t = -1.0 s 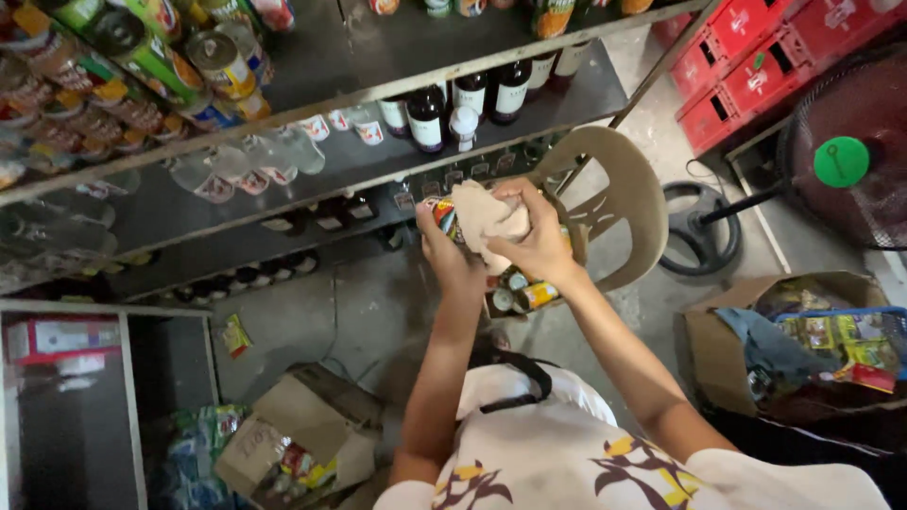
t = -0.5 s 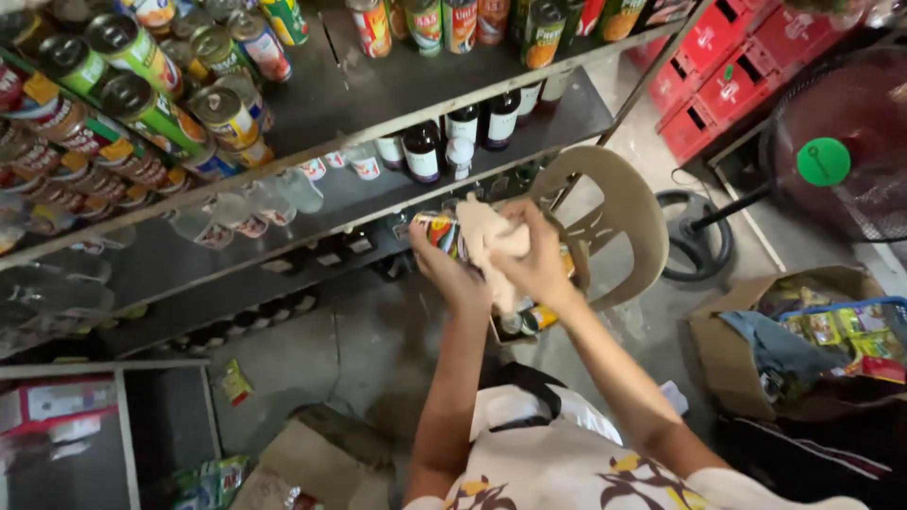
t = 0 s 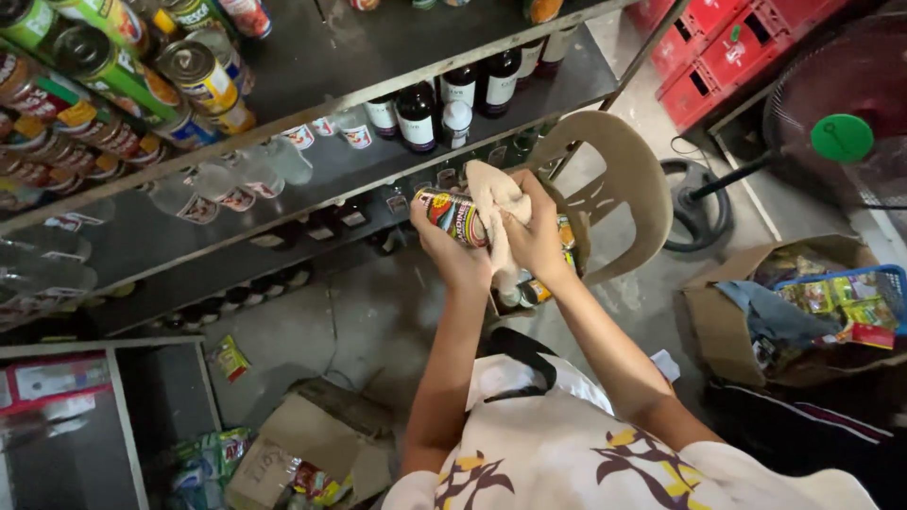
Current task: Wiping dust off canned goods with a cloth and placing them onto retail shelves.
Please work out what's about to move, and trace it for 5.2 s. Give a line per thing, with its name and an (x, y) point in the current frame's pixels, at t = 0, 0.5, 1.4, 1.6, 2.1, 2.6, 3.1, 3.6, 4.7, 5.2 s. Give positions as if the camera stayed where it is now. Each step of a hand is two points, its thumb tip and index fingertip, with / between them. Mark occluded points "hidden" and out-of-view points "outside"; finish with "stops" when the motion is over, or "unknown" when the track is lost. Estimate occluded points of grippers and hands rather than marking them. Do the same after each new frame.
sardine can with yellow rims: (452, 217) (451, 216) (473, 216) (478, 216) (483, 219) (481, 215) (480, 211) hidden (484, 208) (492, 232)
beige cloth: (497, 208) (498, 201) (454, 182) (472, 163) (485, 159) (482, 181) (531, 165) (470, 179) (507, 150) (489, 171)
left hand: (413, 206)/(442, 194) (414, 213)/(421, 196) (456, 193)/(451, 175) (453, 189)/(464, 182) (437, 194)/(453, 195) (480, 196)/(485, 180) (465, 194)/(470, 186) (460, 198)/(458, 184) (460, 195)/(475, 195) (489, 218)/(479, 201)
right hand: (502, 210)/(503, 193) (498, 211)/(495, 191) (473, 203)/(479, 145) (491, 169)/(476, 147) (510, 179)/(493, 166) (490, 193)/(497, 170) (550, 147)/(532, 135) (483, 193)/(493, 152) (512, 160)/(502, 149) (496, 173)/(492, 168)

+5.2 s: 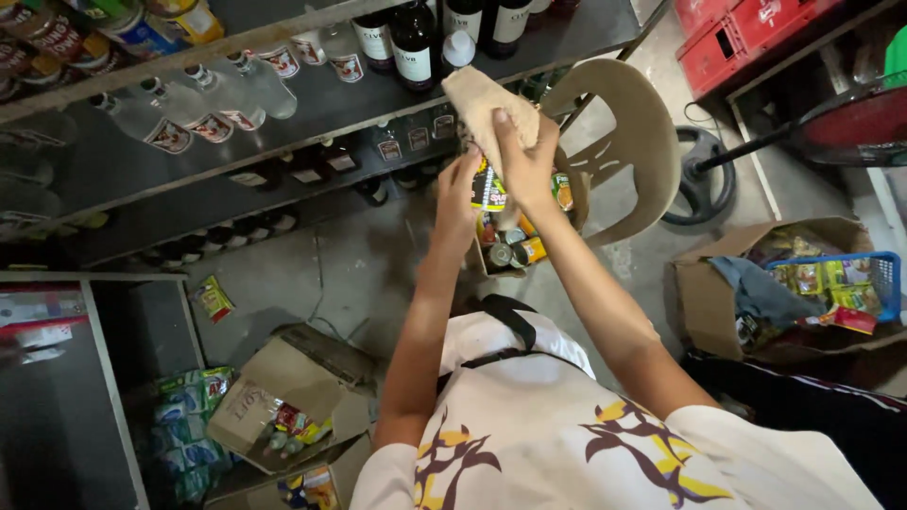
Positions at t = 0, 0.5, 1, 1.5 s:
sardine can with yellow rims: (488, 183) (492, 177) (478, 138) (431, 71)
beige cloth: (489, 112) (481, 106) (493, 57) (483, 57)
left hand: (486, 168)/(477, 147) (481, 146)/(495, 156) (477, 115)/(484, 122) (442, 68)/(441, 63)
right hand: (496, 115)/(493, 109) (495, 105)/(494, 105) (498, 52)/(502, 65) (468, 79)/(463, 39)

